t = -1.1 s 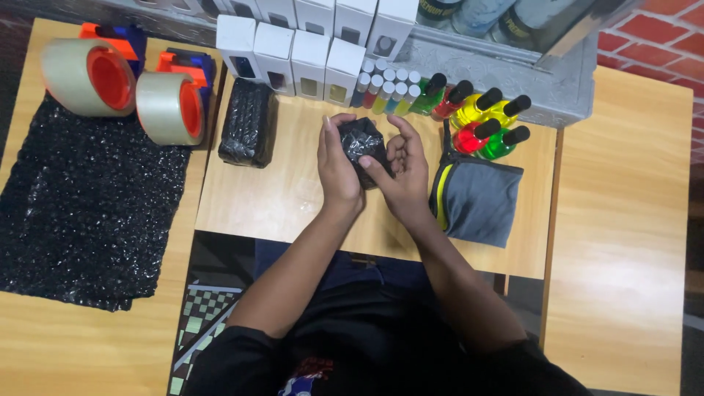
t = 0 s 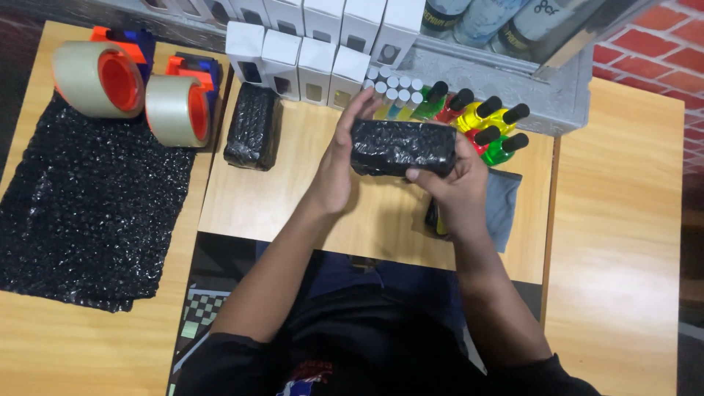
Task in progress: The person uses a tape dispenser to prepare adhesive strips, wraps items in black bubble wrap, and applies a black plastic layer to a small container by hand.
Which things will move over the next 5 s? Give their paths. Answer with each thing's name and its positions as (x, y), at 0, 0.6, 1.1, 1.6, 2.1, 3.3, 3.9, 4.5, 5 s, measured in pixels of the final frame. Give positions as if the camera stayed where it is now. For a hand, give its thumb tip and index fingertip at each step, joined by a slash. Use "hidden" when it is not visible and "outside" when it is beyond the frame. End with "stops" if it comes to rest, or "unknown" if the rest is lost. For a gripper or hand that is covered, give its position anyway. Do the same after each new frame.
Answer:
black bubble-wrapped package: (403, 148) (396, 136) (411, 134) (411, 141) (401, 139) (343, 136) (289, 138) (290, 137) (287, 130)
left hand: (336, 130)/(370, 89) (362, 112)/(384, 126) (420, 169)/(389, 109) (384, 144)/(399, 117) (369, 132)/(402, 132) (307, 117)/(295, 103) (252, 110)/(241, 92) (276, 133)/(262, 108) (283, 130)/(266, 118)
right hand: (404, 171)/(431, 127) (422, 175)/(450, 90) (419, 139)/(434, 112) (439, 141)/(417, 115) (427, 150)/(413, 105) (348, 131)/(354, 121) (284, 128)/(309, 120) (293, 139)/(311, 118) (286, 149)/(307, 117)

